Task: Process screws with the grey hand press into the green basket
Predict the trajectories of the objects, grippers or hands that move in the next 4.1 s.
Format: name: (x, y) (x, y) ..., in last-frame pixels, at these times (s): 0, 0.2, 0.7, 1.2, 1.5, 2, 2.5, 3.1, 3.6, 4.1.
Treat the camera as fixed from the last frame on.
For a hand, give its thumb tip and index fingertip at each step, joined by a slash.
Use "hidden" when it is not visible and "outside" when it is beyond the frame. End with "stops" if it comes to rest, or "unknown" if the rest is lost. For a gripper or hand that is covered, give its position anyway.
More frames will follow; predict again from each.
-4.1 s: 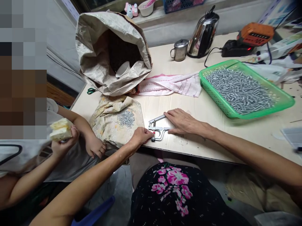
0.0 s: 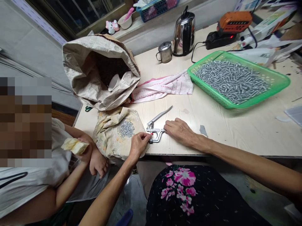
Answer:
grey metal hand press: (158, 128) (160, 128) (161, 128) (161, 129) (162, 128) (170, 127) (161, 130) (161, 127) (160, 132) (160, 132)
left hand: (151, 135)/(151, 138) (154, 136)/(154, 140) (156, 136)/(154, 141) (155, 136)/(154, 141) (160, 135)/(157, 128) (170, 130)/(168, 126) (184, 142)/(180, 129) (163, 155)/(165, 151) (118, 138)/(119, 141) unknown
right hand: (166, 129)/(168, 132) (171, 128)/(171, 132) (169, 134)/(165, 122) (172, 133)/(168, 119) (170, 132)/(169, 123) (174, 127)/(176, 126) (173, 118)/(173, 117) (151, 142)/(154, 143) (223, 72)/(222, 70) (170, 135)/(172, 135)

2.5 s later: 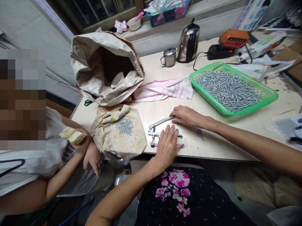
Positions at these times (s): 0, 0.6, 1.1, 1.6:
left hand: (180, 143)/(178, 130) (160, 153)/(162, 150) (116, 134)/(116, 137) unknown
right hand: (172, 119)/(171, 118) (149, 141)/(152, 142) (222, 80)/(222, 79) (168, 136)/(170, 135)

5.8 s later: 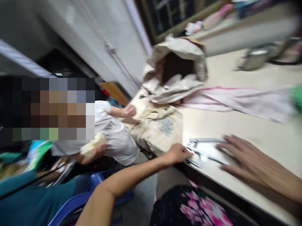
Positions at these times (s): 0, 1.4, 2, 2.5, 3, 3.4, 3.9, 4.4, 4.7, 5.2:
grey metal hand press: hidden (214, 148) (224, 149) (234, 153) (211, 146) (209, 147) (204, 143) (208, 147) stops
left hand: (195, 159)/(190, 163) (198, 156)/(190, 160) (213, 160)/(218, 145) (226, 159)/(228, 153) (230, 173)/(235, 158) (241, 199)/(238, 184) (158, 127)/(160, 126) (160, 126)/(160, 127) (157, 127)/(159, 129) (167, 134)/(168, 134)

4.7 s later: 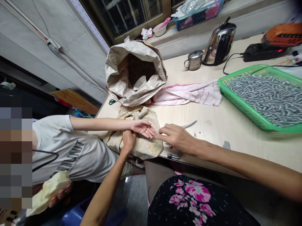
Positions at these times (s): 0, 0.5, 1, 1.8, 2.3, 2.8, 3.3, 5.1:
grey metal hand press: (178, 143) (178, 143) (178, 143) (183, 139) (182, 138) (182, 139) (180, 140) (181, 136)
left hand: (133, 132)/(136, 133) (144, 137)/(145, 137) (170, 140)/(169, 141) (177, 148)/(169, 152) (174, 147)/(169, 151) (177, 150)/(169, 155) (175, 150)/(169, 155) (190, 167)/(191, 162)
right hand: (163, 136)/(156, 137) (154, 136)/(152, 137) (172, 143)/(163, 136) (196, 146)/(195, 150) (196, 145)/(195, 150) (193, 147)/(194, 141) (193, 145)/(190, 135) (170, 150)/(169, 151)

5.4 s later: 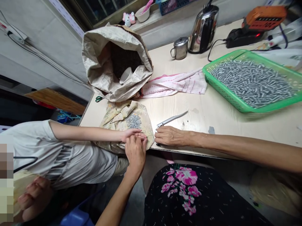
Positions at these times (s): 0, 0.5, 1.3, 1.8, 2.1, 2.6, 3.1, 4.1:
grey metal hand press: (168, 126) (170, 131) (168, 130) (169, 130) (169, 131) (169, 131) (169, 133) (170, 134)
left hand: (145, 139)/(141, 139) (156, 137)/(156, 136) (166, 137)/(159, 140) (166, 139)/(159, 141) (167, 139)/(159, 142) (168, 141)/(160, 143) (166, 140)/(160, 144) (163, 141)/(159, 146)
right hand: (156, 140)/(158, 143) (242, 87)/(241, 79) (185, 137)/(182, 142) (185, 136)/(182, 140) (185, 135)/(182, 140) (179, 117)/(176, 119) (179, 114)/(176, 119) (180, 119)/(181, 121)

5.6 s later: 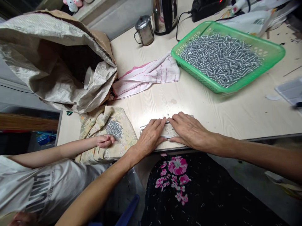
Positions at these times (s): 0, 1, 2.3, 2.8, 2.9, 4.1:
grey metal hand press: (165, 130) (150, 132) (152, 137) (150, 134) stops
left hand: (167, 136)/(168, 119) (181, 150)/(174, 132) (102, 151)/(105, 143) (104, 162)/(111, 152) (99, 163)/(105, 156) (139, 143)/(139, 143)
right hand: (170, 136)/(170, 123) (154, 116)/(154, 116) unknown

